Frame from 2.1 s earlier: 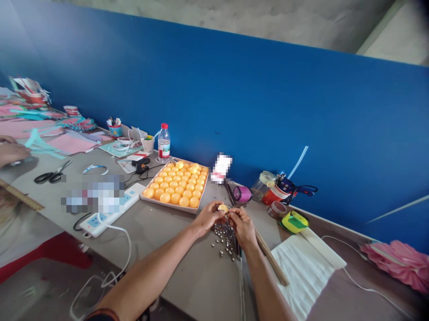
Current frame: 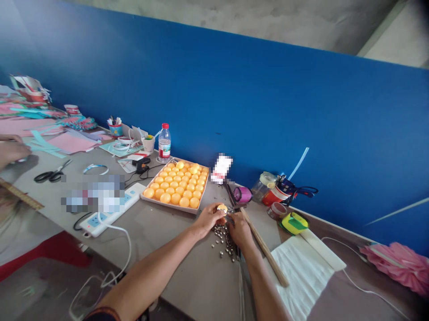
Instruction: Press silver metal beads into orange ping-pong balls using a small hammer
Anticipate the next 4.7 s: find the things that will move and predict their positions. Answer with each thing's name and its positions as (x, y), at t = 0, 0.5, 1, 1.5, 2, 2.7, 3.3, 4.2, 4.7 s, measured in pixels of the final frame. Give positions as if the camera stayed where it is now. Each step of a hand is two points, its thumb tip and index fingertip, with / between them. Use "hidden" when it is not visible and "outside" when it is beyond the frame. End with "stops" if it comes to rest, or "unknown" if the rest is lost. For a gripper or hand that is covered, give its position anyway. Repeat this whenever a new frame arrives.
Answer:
right hand: (231, 222)/(226, 216) (234, 221)/(229, 215) (235, 218)/(231, 218) (232, 221)/(229, 221) (233, 211)/(234, 213) (229, 215)/(228, 214) (227, 215)/(227, 216) (227, 220)/(225, 214) (227, 220)/(225, 219)

